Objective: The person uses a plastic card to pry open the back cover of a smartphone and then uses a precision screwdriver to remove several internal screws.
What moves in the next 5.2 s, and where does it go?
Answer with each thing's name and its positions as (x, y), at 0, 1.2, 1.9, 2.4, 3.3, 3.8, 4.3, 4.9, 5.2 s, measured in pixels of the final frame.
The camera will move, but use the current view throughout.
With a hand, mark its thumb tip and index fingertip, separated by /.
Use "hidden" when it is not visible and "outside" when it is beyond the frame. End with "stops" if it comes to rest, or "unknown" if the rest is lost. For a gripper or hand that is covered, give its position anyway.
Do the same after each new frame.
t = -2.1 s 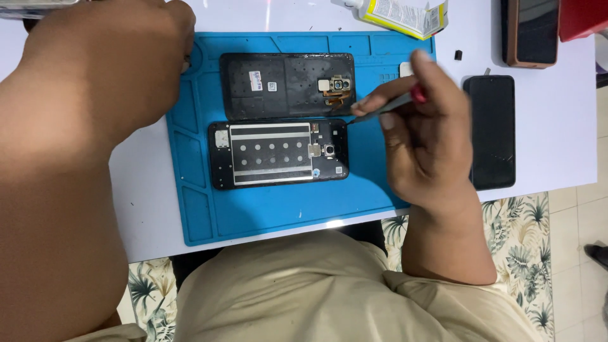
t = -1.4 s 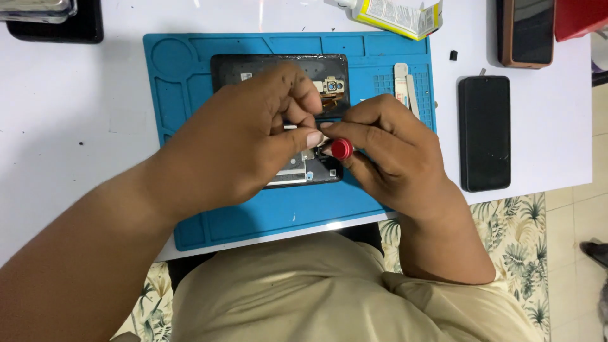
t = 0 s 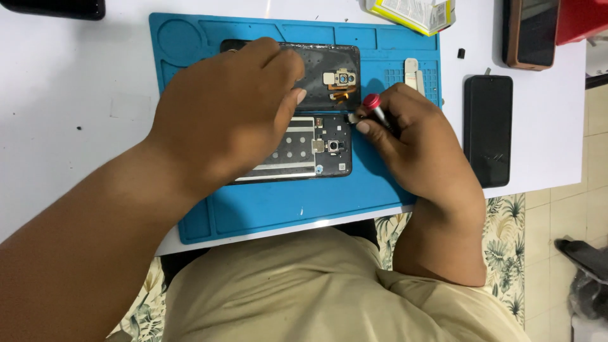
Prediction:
precision screwdriver with red cap: (379, 114) (371, 109) (402, 103) (405, 119) (361, 123) (338, 112) (354, 122) (351, 127) (350, 129)
small silver metal piece: (352, 118) (347, 109) (319, 94) (301, 85) (299, 89) stops
left hand: (297, 97)/(286, 86) (303, 116)/(299, 95) (316, 97)/(311, 100) (298, 92)/(286, 100) (291, 96)/(288, 96) (291, 100)/(288, 99) (294, 97)/(287, 100) stops
right hand: (361, 120)/(367, 121) (356, 114)/(356, 109) (386, 107)/(373, 99) (371, 121)/(414, 67) (332, 135)/(377, 87) (314, 133)/(334, 72) (345, 129)/(359, 86) (332, 136)/(349, 103) (334, 142)/(352, 103)

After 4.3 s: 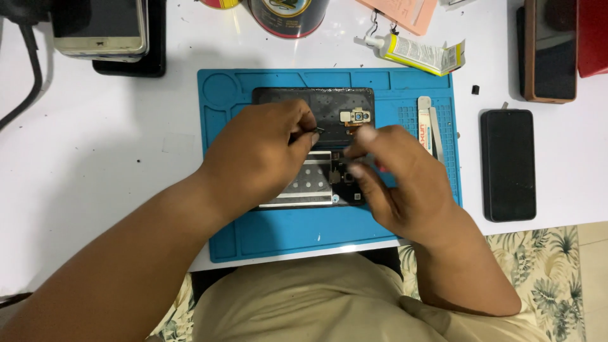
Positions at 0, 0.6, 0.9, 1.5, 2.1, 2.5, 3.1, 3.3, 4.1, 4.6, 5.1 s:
precision screwdriver with red cap: (363, 161) (360, 166) (359, 168) (372, 159) (408, 131) (412, 131) (398, 147) (382, 159) (372, 169) (369, 173) hidden
small silver metal piece: (318, 130) (320, 131) (318, 131) (320, 132) (327, 135) (334, 149) (323, 135) stops
left hand: (313, 137)/(307, 139) (313, 139)/(309, 142) (312, 139)/(306, 143) (315, 138)/(308, 141) (323, 141)/(319, 143) (331, 149)/(328, 158) (319, 135)/(319, 143) stops
right hand: (357, 166)/(364, 134) (345, 173)/(357, 147) (346, 178)/(359, 147) (359, 172)/(375, 127) (396, 140)/(470, 68) (400, 137)/(487, 73) (385, 152)/(427, 99) (370, 162)/(392, 120) (361, 174)/(372, 139) (360, 176)/(367, 147) (366, 186)/(351, 167)

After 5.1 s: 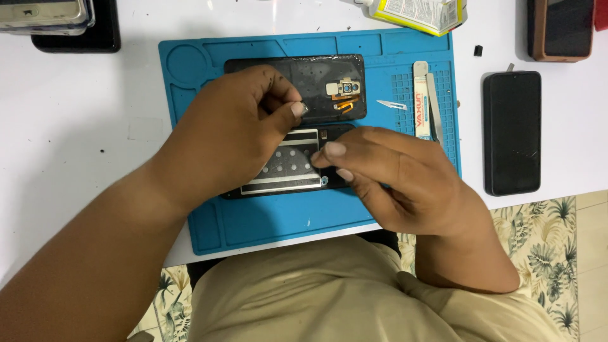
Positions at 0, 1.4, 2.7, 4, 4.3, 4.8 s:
precision screwdriver with red cap: hidden (361, 152) (382, 140) (341, 172) (337, 179) (343, 177)
small silver metal piece: (305, 108) (304, 113) (337, 149) (319, 162) (319, 164) (321, 167)
left hand: (300, 107)/(298, 117) (298, 112)/(299, 118) (330, 146)/(330, 155) (303, 118)/(300, 136) stops
right hand: (352, 167)/(333, 147) (364, 161)/(373, 112) (343, 158)/(348, 139) (331, 173)/(324, 173) (332, 174)/(324, 171) (335, 170)/(325, 167)

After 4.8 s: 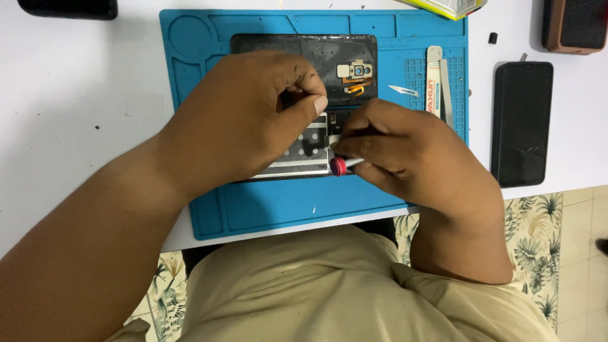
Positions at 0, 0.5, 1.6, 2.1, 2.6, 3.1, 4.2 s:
precision screwdriver with red cap: (354, 162) (351, 159) (394, 145) (387, 142) (381, 147) (362, 158) (376, 144)
small silver metal piece: (332, 151) (330, 148) (328, 122) (327, 122) (328, 121) (327, 121) (339, 142)
left hand: (320, 101)/(316, 117) (319, 104)/(315, 118) (322, 123)/(299, 142) (323, 124)/(299, 139) (322, 124)/(302, 140) (320, 127)/(305, 136) (315, 133)/(298, 150)
right hand: (346, 155)/(335, 152) (348, 149)/(335, 152) (369, 156)/(454, 99) (367, 154)/(429, 113) (365, 159)/(416, 117) (350, 185)/(382, 156) (343, 147)/(351, 142)

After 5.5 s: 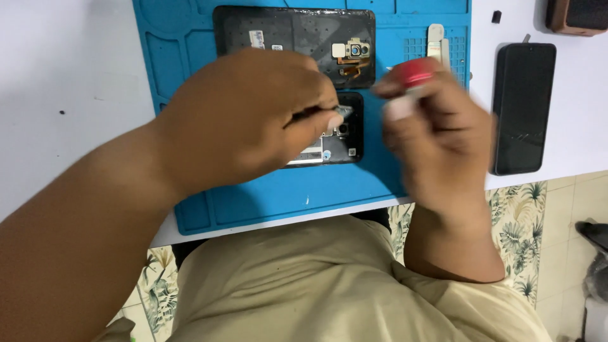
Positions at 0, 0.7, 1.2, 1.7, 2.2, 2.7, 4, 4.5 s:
precision screwdriver with red cap: (414, 90) (390, 161) (368, 176) (371, 165) (377, 173) (376, 175) (388, 132) (366, 173)
small silver metal piece: (344, 112) (328, 114) (328, 112) (329, 112) (329, 112) (330, 112) (348, 127) (334, 155)
left hand: (334, 119)/(310, 128) (319, 122)/(301, 121) (314, 120)/(290, 129) (315, 123)/(299, 123) (317, 120)/(299, 121) (316, 122)/(300, 119) (332, 135)/(323, 125) (312, 121)/(309, 115)
right hand: (399, 98)/(382, 92) (377, 168)/(440, 140) (351, 191)/(354, 194) (382, 172)/(390, 151) (351, 181)/(375, 187) (386, 181)/(394, 171) (360, 133)/(367, 129) (342, 170)/(342, 166)

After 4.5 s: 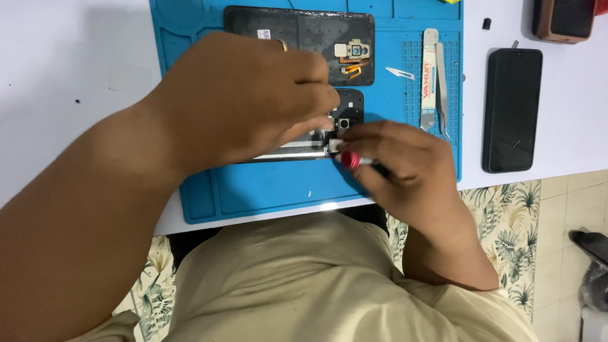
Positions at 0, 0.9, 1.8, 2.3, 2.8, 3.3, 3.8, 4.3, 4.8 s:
precision screwdriver with red cap: (366, 162) (442, 113) (427, 143) (413, 157) (414, 156) (415, 154) (428, 160) (418, 159) (419, 154)
small silver metal piece: (335, 145) (344, 126) (333, 125) stops
left hand: (314, 114)/(311, 108) (328, 134)/(298, 139) (322, 137)/(304, 126) (321, 137)/(304, 126) (323, 133)/(307, 124) stops
right hand: (343, 159)/(342, 156) (422, 115)/(397, 106) (408, 151)/(477, 113) (385, 162)/(435, 150) (390, 169)/(438, 153) (405, 161)/(431, 152) (420, 164)/(444, 146) (400, 187)/(439, 159) (399, 166)/(443, 149)

